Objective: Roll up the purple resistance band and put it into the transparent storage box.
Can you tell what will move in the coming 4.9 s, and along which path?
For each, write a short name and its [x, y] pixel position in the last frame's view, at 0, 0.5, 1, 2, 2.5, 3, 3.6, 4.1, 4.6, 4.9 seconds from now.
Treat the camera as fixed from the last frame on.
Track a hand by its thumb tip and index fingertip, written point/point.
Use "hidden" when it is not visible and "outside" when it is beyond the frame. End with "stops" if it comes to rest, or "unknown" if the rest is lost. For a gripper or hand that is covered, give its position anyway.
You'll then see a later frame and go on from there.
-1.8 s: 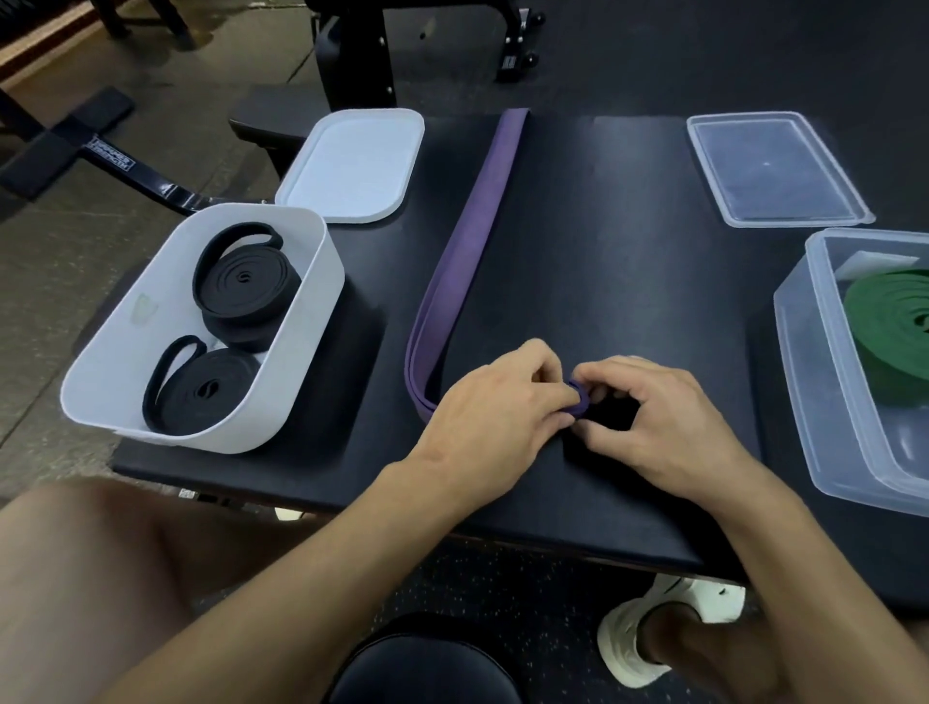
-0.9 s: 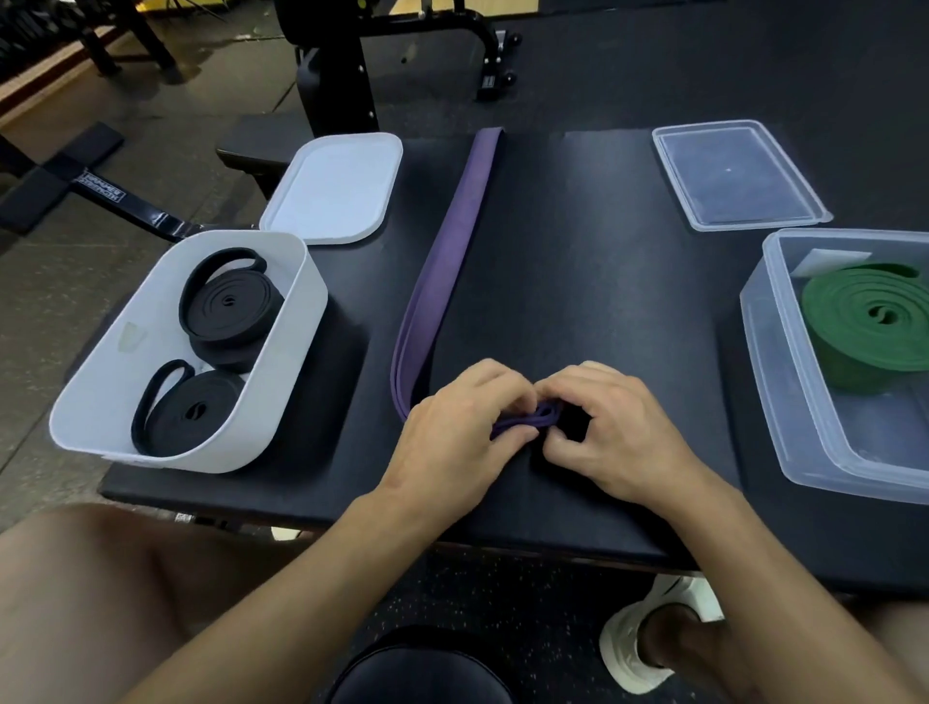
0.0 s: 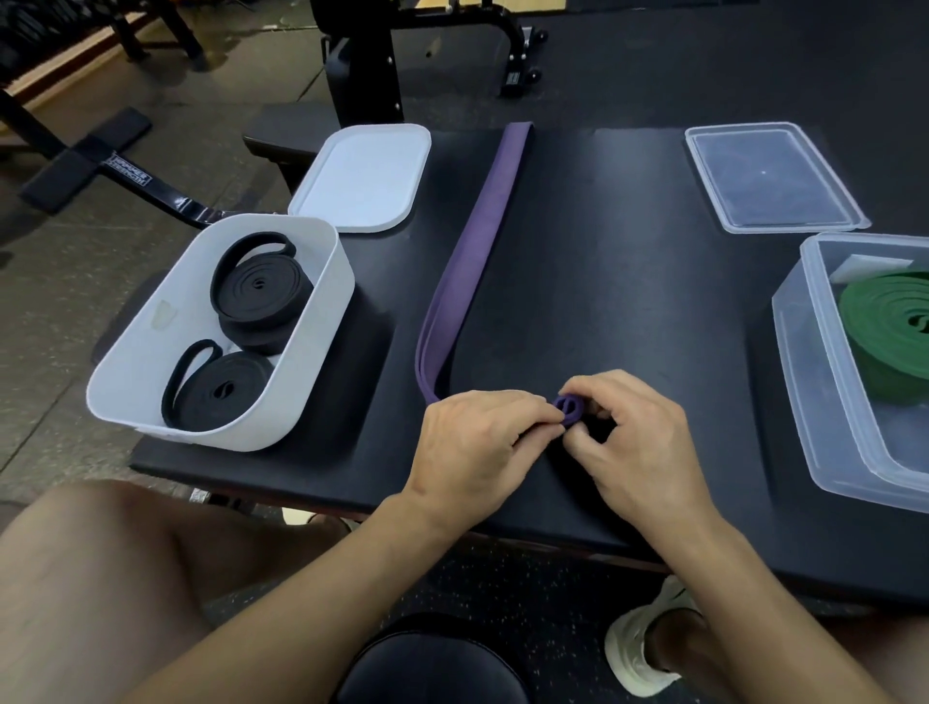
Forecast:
purple resistance band: [447, 312] [447, 328] [442, 340] [532, 457] [530, 453] [520, 447] [527, 436] [529, 427] [530, 410] [517, 395]
left hand: [551, 416]/[552, 408] [516, 437]/[453, 453] [554, 449]/[507, 473] [534, 426]/[501, 468] [538, 431]/[486, 466] [529, 423]/[482, 455] [517, 410]/[488, 460] [528, 404]/[491, 438] [523, 386]/[488, 423] [517, 386]/[482, 411]
right hand: [573, 421]/[557, 408] [572, 424]/[547, 414] [568, 452]/[539, 452] [527, 491]/[506, 383] [472, 488]/[542, 445] [510, 482]/[517, 439] [497, 480]/[531, 430] [510, 475]/[519, 401] [507, 449]/[527, 405] [517, 431]/[500, 368]

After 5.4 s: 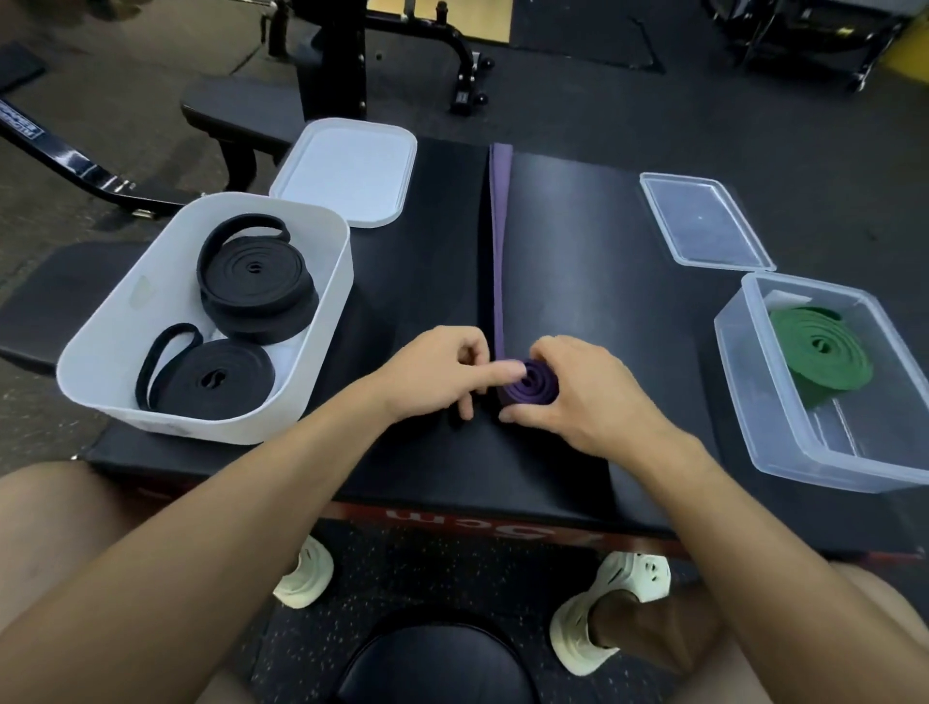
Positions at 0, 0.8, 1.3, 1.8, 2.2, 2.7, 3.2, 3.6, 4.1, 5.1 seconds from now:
purple resistance band: [531, 382] [510, 367] [524, 370] [524, 369] [519, 357] [520, 376] [514, 365] [515, 369] [519, 368] [523, 362]
left hand: [527, 370]/[479, 377] [513, 356]/[470, 346] [499, 329]/[482, 355] [519, 354]/[479, 371] [513, 336]/[478, 353] [512, 350]/[477, 371] [509, 354]/[469, 371] [504, 338]/[473, 359] [512, 359]/[477, 371] [511, 353]/[481, 369]
right hand: [499, 415]/[542, 382] [464, 382]/[542, 366] [514, 408]/[537, 365] [495, 408]/[545, 366] [490, 384]/[543, 357] [546, 405]/[493, 358] [464, 378]/[542, 364] [501, 414]/[528, 362] [482, 404]/[550, 362] [498, 412]/[543, 343]

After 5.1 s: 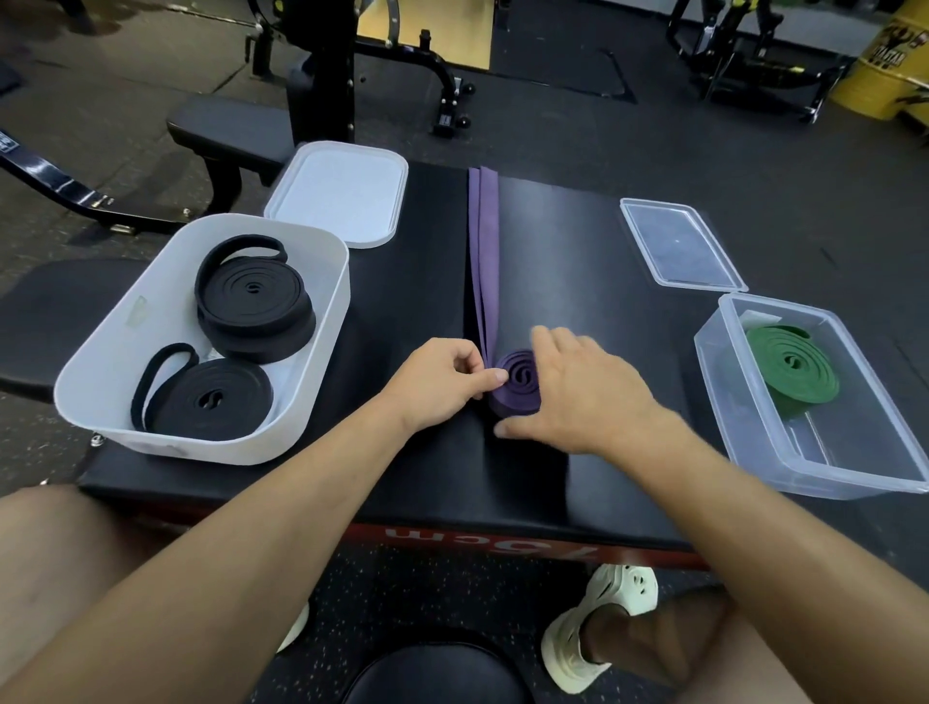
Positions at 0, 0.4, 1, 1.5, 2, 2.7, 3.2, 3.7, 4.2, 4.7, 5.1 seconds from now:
left hand: [506, 371]/[477, 387] [502, 356]/[471, 372] [495, 360]/[471, 387] [497, 359]/[464, 385] [490, 354]/[460, 375] [492, 354]/[465, 375] [490, 357]/[463, 374] [495, 364]/[464, 376] [489, 352]/[465, 381] [494, 366]/[464, 386] [488, 355]/[464, 379]
right hand: [495, 429]/[537, 362] [485, 402]/[539, 362] [537, 417]/[489, 350] [467, 389]/[539, 362] [537, 426]/[487, 346] [472, 399]/[538, 365] [545, 430]/[488, 351] [455, 395]/[542, 374] [508, 445]/[506, 363] [474, 426]/[553, 367] [474, 425]/[536, 376]

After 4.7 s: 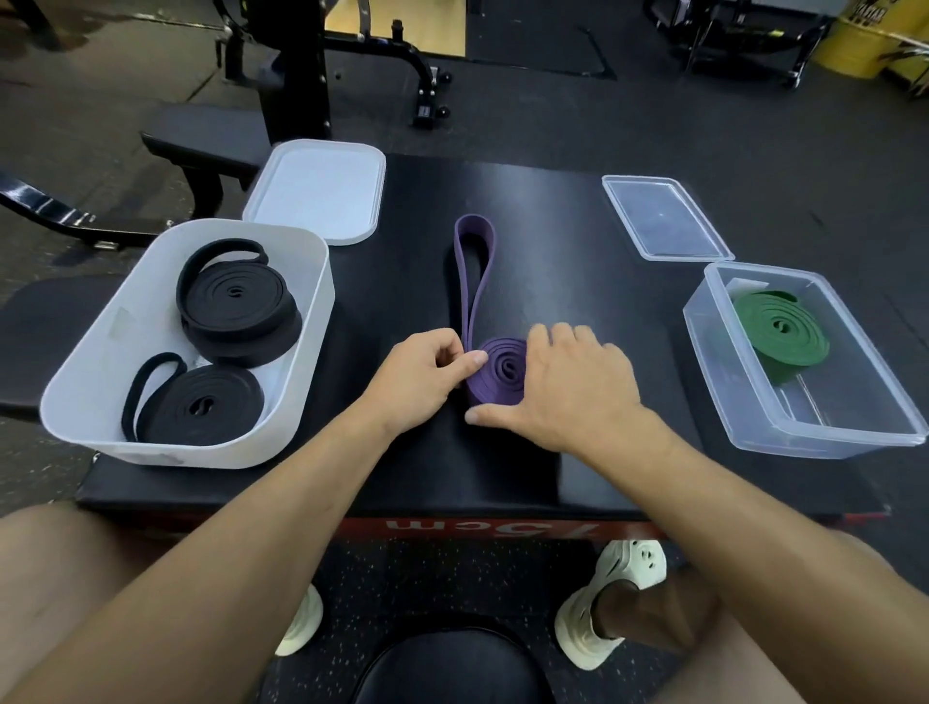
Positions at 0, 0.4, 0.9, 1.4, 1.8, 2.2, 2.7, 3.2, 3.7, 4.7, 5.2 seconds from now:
purple resistance band: [501, 370] [496, 373] [503, 394] [494, 379] [502, 390] [498, 388] [500, 383] [510, 364] [524, 375] [513, 387] [513, 394]
left hand: [483, 352]/[455, 375] [476, 342]/[454, 368] [481, 356]/[452, 377] [481, 353]/[452, 375] [481, 352]/[455, 376] [482, 356]/[448, 379] [478, 347]/[455, 367] [488, 355]/[456, 376] [500, 418]/[456, 411] [528, 445]/[506, 344] [529, 450]/[502, 345]
right hand: [466, 414]/[542, 350] [467, 412]/[526, 359] [538, 418]/[482, 336] [456, 409]/[533, 368] [508, 448]/[511, 355] [468, 450]/[527, 336] [488, 440]/[510, 354] [477, 420]/[545, 319] [514, 434]/[526, 334] [511, 455]/[490, 348] [507, 453]/[494, 360]

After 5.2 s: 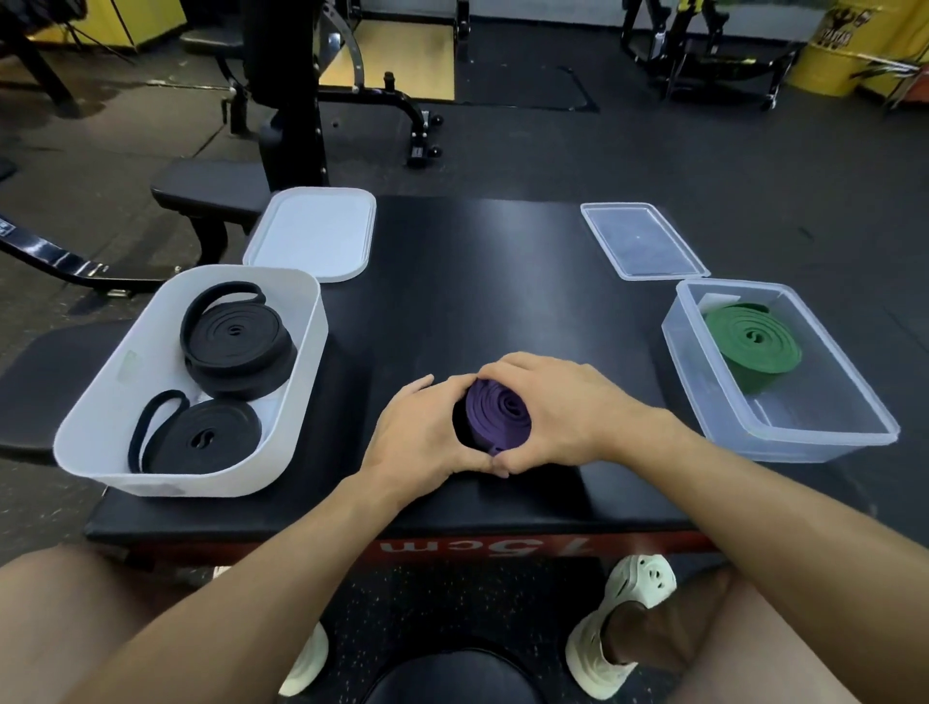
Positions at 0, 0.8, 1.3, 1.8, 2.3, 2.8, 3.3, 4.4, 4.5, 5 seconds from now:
purple resistance band: [496, 414] [729, 342] [788, 363] [774, 377] [761, 382] [766, 388] [764, 400] [759, 399] [756, 395] [656, 384]
transparent storage box: [772, 373] [772, 373] [772, 373] [772, 373] [772, 373] [772, 373] [772, 373] [771, 369] [770, 366] [669, 356]
rolled green resistance band: [753, 343] [760, 326] [764, 315] [757, 333] [758, 336] [762, 338] [758, 327] [768, 327] [768, 327] [667, 315]
left hand: [514, 467]/[485, 368] [714, 400]/[707, 305] [735, 313]/[774, 317] [714, 365]/[759, 344] [722, 365]/[778, 347] [735, 371]/[784, 348] [737, 353]/[770, 347] [710, 340]/[747, 299] [707, 343]/[709, 282] [608, 319]/[607, 277]
right hand: [492, 470]/[477, 382] [721, 391]/[704, 298] [763, 405]/[760, 323] [752, 419]/[758, 348] [742, 425]/[764, 359] [748, 390]/[761, 363] [744, 373]/[735, 351] [746, 371]/[775, 382] [749, 372]/[765, 353] [678, 359]/[682, 312]

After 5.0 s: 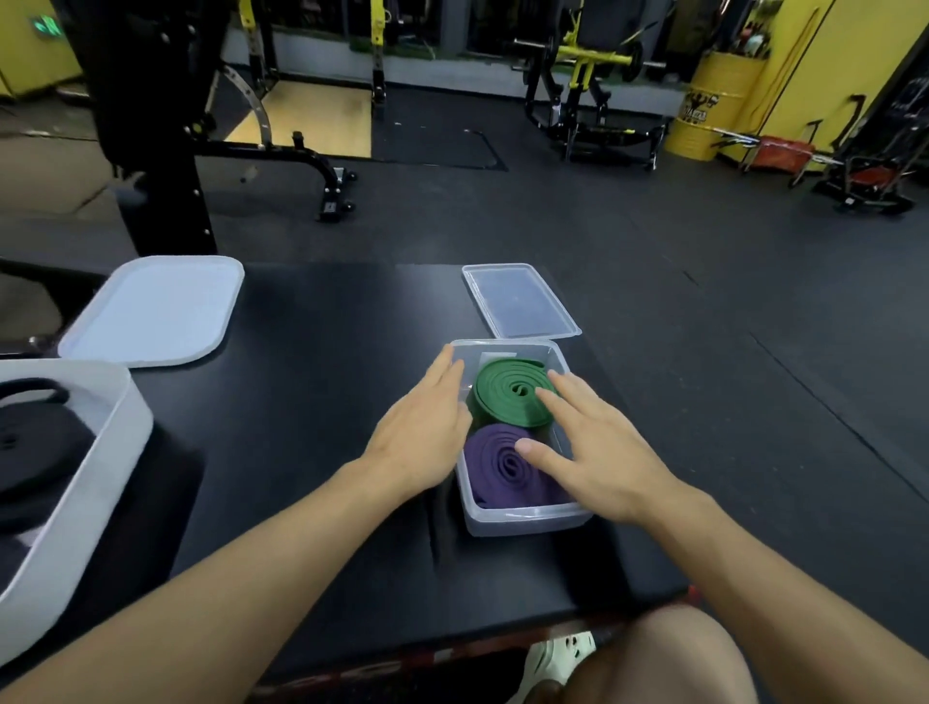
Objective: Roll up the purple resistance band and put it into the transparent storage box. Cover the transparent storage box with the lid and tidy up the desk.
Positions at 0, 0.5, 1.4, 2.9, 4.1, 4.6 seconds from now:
purple resistance band: [508, 466] [391, 439] [383, 427] stops
transparent storage box: [517, 435] [404, 411] stops
transparent lid: [520, 300] [520, 300] [515, 308] [398, 367] [410, 384] [414, 387]
rolled green resistance band: [515, 390] [397, 367] stops
left hand: [461, 396]/[461, 351] [339, 393]/[337, 378] [341, 401]/[353, 345] [320, 370]/[333, 381] [327, 329]/[340, 340] [330, 333]/[336, 347]
right hand: [521, 441]/[538, 382] [387, 411]/[422, 351] [476, 347]/[480, 338] [449, 356]/[455, 367] [442, 327]/[439, 312] [442, 334]/[444, 328]

